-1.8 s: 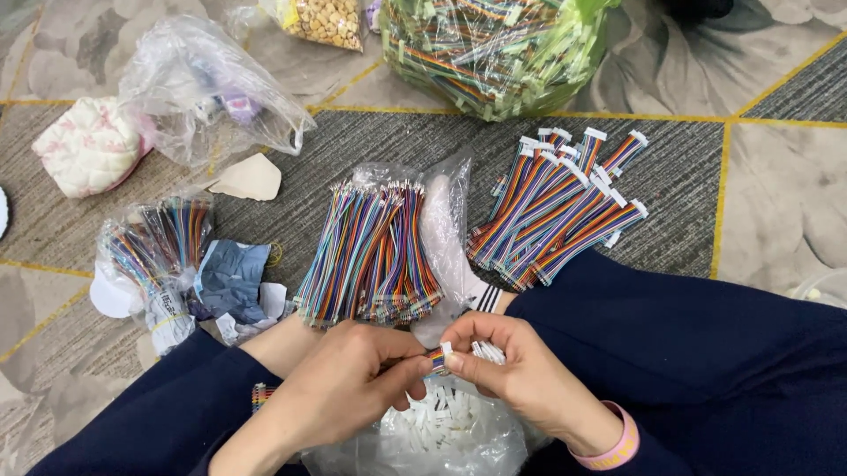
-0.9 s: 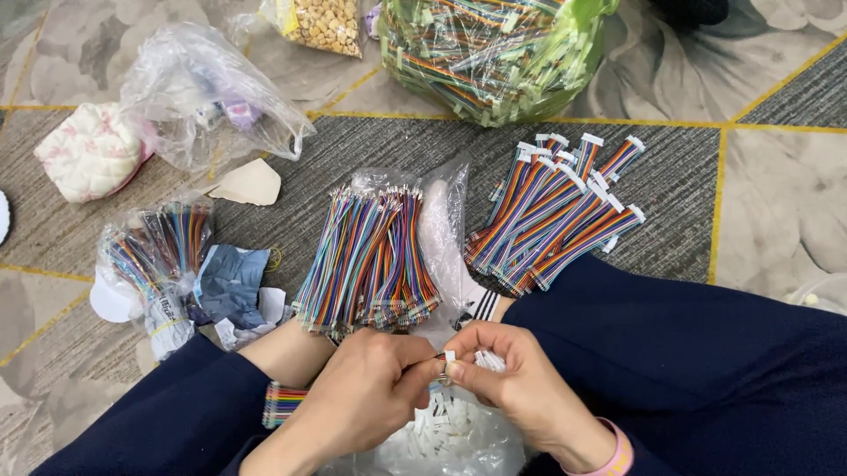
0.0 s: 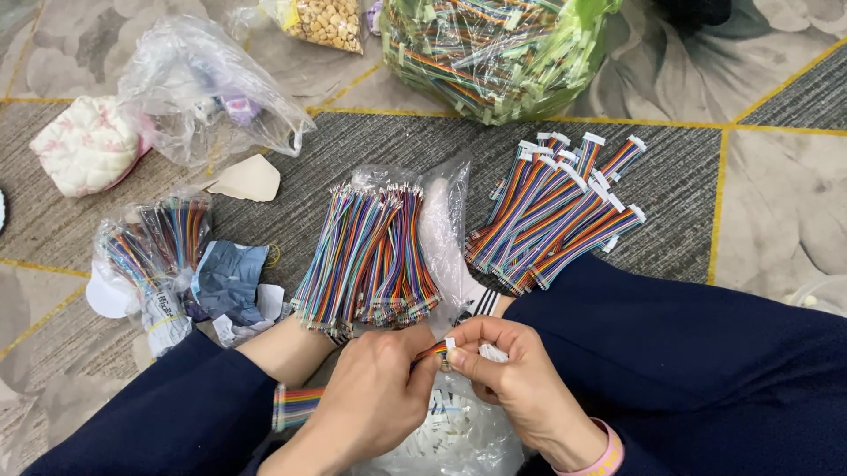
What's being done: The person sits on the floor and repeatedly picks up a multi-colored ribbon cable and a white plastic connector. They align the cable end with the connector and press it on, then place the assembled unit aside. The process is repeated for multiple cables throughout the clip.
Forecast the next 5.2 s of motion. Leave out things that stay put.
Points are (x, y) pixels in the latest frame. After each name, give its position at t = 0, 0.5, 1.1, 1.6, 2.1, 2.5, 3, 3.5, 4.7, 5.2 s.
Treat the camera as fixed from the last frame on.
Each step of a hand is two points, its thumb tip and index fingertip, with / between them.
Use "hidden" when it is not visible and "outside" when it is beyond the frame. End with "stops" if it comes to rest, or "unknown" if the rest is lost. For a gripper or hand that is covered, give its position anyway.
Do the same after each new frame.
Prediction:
multi-colored ribbon cable: (363, 383) (387, 369) (380, 337) (391, 348) (372, 355) (370, 355) (470, 305) (534, 229) stops
white plastic connector: (450, 346) (473, 323) (475, 321) (475, 321) (465, 321) (465, 323) (539, 267) (548, 166) stops
multi-colored ribbon cable: hidden hidden hidden hidden hidden hidden hidden hidden (438, 269) (428, 303)
handful of white plastic connectors: (492, 353) (517, 371) (519, 368) (520, 368) (520, 369) (552, 345) (591, 317) (607, 292) (488, 372) (496, 400)
left hand: (429, 365)/(422, 371) (455, 382)/(451, 352) (458, 360)/(462, 344) (452, 358)/(455, 347) (450, 357)/(454, 342) (456, 351)/(463, 332) (454, 333)/(461, 317) (367, 285)/(360, 268) (400, 341)/(408, 323) (442, 349)/(458, 351)
right hand: (454, 358)/(448, 348) (486, 328)/(470, 318) (486, 323)/(471, 311) (486, 326)/(474, 315) (478, 327)/(466, 321) (477, 332)/(468, 323) (566, 264)/(554, 256) (616, 241)/(588, 234) (459, 334)/(440, 350) (460, 371)/(459, 396)

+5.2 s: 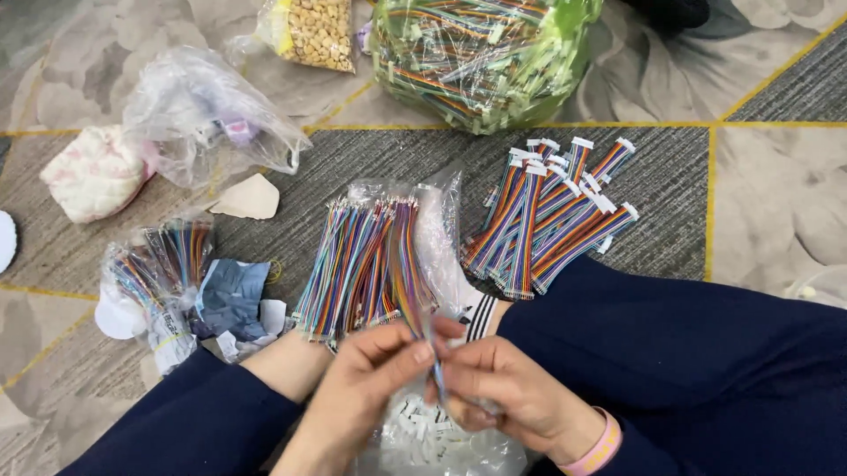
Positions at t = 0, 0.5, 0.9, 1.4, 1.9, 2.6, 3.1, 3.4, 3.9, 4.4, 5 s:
multi-colored ribbon cable: (416, 311) (418, 283) (411, 285) (406, 284) (398, 295) (366, 334) (406, 415) (418, 416) stops
handful of white plastic connectors: (487, 405) (482, 385) (479, 370) (485, 369) (479, 378) (461, 404) (489, 348) hidden hidden hidden hidden
left hand: (429, 356)/(446, 357) (439, 372)/(459, 347) (431, 341)/(440, 357) (434, 347)/(453, 333) (411, 329)/(429, 318) (317, 272)/(345, 265) (435, 376)/(435, 400) (444, 377)/(456, 390) (443, 382)/(453, 389) stops
right hand: (450, 377)/(451, 402) (450, 361)/(440, 378) (443, 375)/(438, 389) (446, 370)/(433, 378) (443, 383)/(432, 390) (426, 419)/(414, 423) (447, 354)/(425, 348) (460, 340)/(440, 352) (455, 337)/(427, 355) (449, 342)/(432, 356) (450, 344)/(439, 358)

